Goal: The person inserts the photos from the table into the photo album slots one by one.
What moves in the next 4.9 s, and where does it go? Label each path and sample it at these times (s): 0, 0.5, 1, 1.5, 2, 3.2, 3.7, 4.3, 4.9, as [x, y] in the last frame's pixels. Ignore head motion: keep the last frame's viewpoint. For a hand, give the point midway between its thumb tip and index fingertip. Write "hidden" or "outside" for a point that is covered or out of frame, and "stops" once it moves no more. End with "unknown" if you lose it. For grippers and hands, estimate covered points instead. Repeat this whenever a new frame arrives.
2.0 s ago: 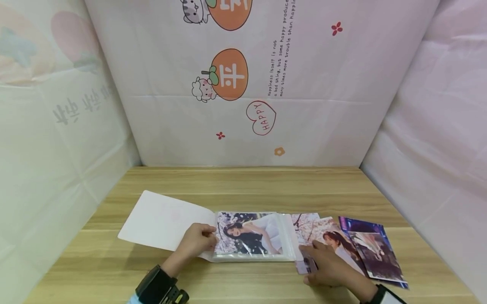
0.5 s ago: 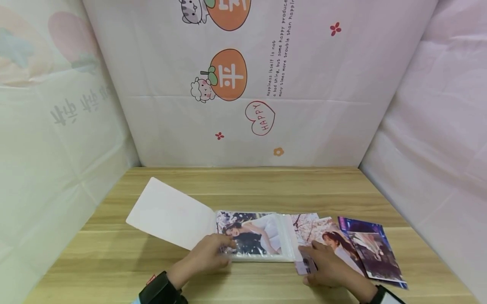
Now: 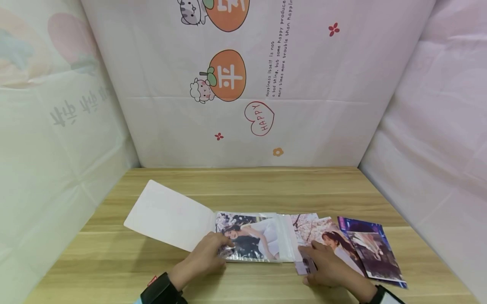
left hand: [232, 256] [230, 254] [230, 254] [229, 256] [227, 249] [212, 236] [202, 227] [169, 210] [147, 227]

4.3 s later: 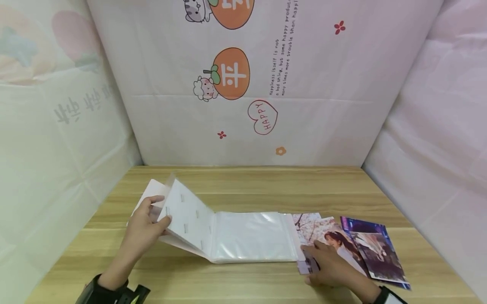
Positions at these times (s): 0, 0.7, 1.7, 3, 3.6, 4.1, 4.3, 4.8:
photo of ponytailed woman in white: [339, 245] [339, 245] [339, 245] [339, 256] stops
left hand: [172, 208] [150, 224] [157, 247] [162, 251] stops

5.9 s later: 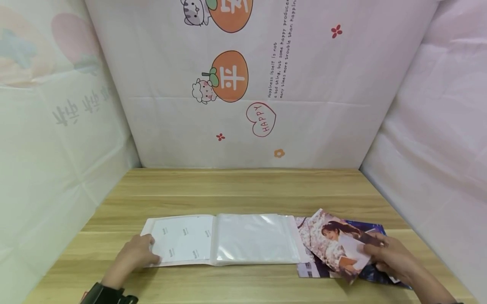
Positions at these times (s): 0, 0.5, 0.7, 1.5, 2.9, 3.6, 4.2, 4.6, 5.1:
photo of ponytailed woman in white: [337, 244] [340, 233] [339, 226] [320, 211] [242, 234] [239, 232] [236, 233] [234, 235] [232, 236]
right hand: [370, 241] [362, 234] [370, 227] [353, 214] [266, 224] [264, 219] stops

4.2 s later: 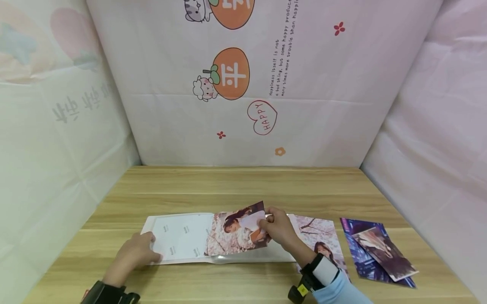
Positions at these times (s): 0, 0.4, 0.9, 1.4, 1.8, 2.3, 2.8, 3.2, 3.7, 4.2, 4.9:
photo of ponytailed woman in white: [237, 231] [235, 233] [232, 234] [228, 235] [222, 235] [214, 236] [202, 235] [195, 235] [186, 235] [181, 236] [181, 235]
right hand: [264, 219] [262, 220] [262, 220] [262, 223] [257, 225] [251, 224] [240, 227] [230, 231] [217, 237] [208, 242] [223, 235]

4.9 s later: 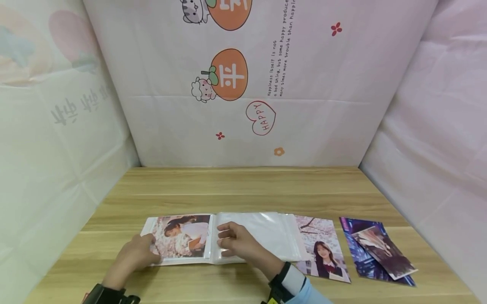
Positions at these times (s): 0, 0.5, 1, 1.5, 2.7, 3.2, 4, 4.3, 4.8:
photo of girl in school uniform: [317, 247] [317, 247] [317, 247] [319, 247] [327, 251] [331, 248] [329, 245] [335, 239] [335, 229]
left hand: [161, 252] [161, 252] [161, 252] [161, 252] [161, 252] [162, 252] [161, 252] [162, 251] [167, 243]
right hand: [222, 235] [266, 222] [309, 226] [325, 232] [336, 235] [343, 232] [350, 226] [356, 221] [357, 214]

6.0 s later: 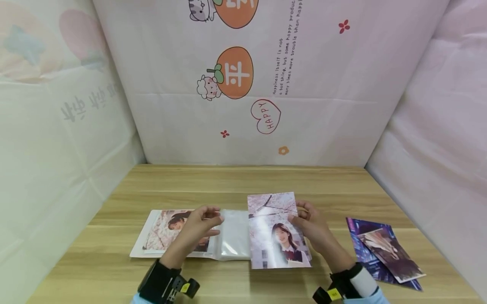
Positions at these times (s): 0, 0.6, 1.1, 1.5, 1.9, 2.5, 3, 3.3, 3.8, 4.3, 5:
photo of girl in school uniform: [276, 230] [252, 235] [251, 237] [242, 238] [241, 239] [239, 239] [216, 217] [197, 216] [186, 219] [190, 219] [197, 226]
left hand: [226, 214] [235, 210] [230, 215] [222, 217] [221, 218] [219, 217] [198, 209] [178, 211] [167, 215] [174, 218] [173, 221]
right hand: [295, 211] [270, 214] [271, 216] [288, 213] [303, 226] [308, 236] stops

